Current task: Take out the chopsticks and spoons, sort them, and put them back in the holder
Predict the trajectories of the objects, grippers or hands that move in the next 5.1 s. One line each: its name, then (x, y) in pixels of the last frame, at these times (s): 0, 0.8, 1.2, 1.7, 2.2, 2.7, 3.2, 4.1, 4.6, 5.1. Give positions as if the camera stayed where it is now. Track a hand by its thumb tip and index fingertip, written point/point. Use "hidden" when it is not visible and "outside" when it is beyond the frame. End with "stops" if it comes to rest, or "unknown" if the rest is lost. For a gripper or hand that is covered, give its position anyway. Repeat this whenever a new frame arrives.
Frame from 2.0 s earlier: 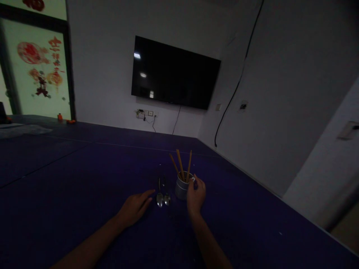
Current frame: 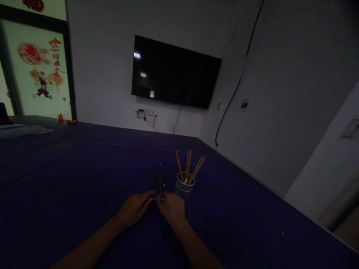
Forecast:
larger metal spoon: (160, 191) (157, 189) (146, 181) (161, 180) (176, 180) (191, 179) (198, 177) (196, 180) stops
left hand: (151, 200)/(157, 194) (150, 197)/(155, 193) (148, 194)/(152, 186) (147, 194)/(152, 189) (148, 200)/(153, 199) (150, 199)/(155, 192) (150, 200)/(156, 195) (151, 200)/(156, 198) stops
right hand: (157, 198)/(163, 201) (157, 199)/(159, 200) (151, 200)/(150, 191) (150, 201)/(148, 191) (153, 198)/(148, 195) (197, 184)/(190, 183) (196, 177)/(192, 183) (196, 178)/(196, 177) (164, 191)/(164, 189) unknown

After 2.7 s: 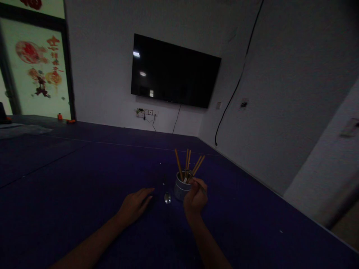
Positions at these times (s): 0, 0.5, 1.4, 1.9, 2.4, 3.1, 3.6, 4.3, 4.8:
larger metal spoon: (191, 178) (198, 176) (196, 179) stops
smaller metal spoon: (167, 194) (167, 194) (167, 194) hidden hidden (145, 184) (146, 196) (171, 195) (211, 180)
left hand: (150, 198)/(155, 191) (150, 199)/(155, 194) (151, 199)/(156, 197) (151, 199)/(156, 197) (151, 199)/(156, 198) (149, 195)/(153, 187) (149, 199)/(150, 200) (151, 199)/(157, 190) (152, 200)/(157, 194)
right hand: (196, 183)/(190, 182) (195, 176)/(191, 182) (195, 177)/(196, 176) (163, 190)/(164, 188) unknown

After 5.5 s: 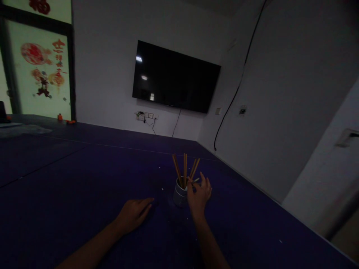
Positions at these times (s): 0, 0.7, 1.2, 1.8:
white ceramic spoon: (186, 186) (186, 186) (186, 188) (201, 185)
larger metal spoon: (194, 186) (194, 186) (193, 186) (209, 187)
smaller metal spoon: (193, 182) (194, 182) (194, 183) (209, 185)
gray cylindrical utensil holder: (181, 193) (181, 193) (184, 192) (202, 187)
bunch of wooden chopsticks: (185, 171) (185, 171) (184, 173) (206, 172)
left hand: (149, 206)/(155, 201) (150, 205)/(154, 202) (147, 199)/(139, 213) (142, 219)/(139, 227)
right hand: (190, 181)/(188, 181) (199, 188)/(212, 183) (177, 193)/(184, 183) (192, 186)/(203, 185)

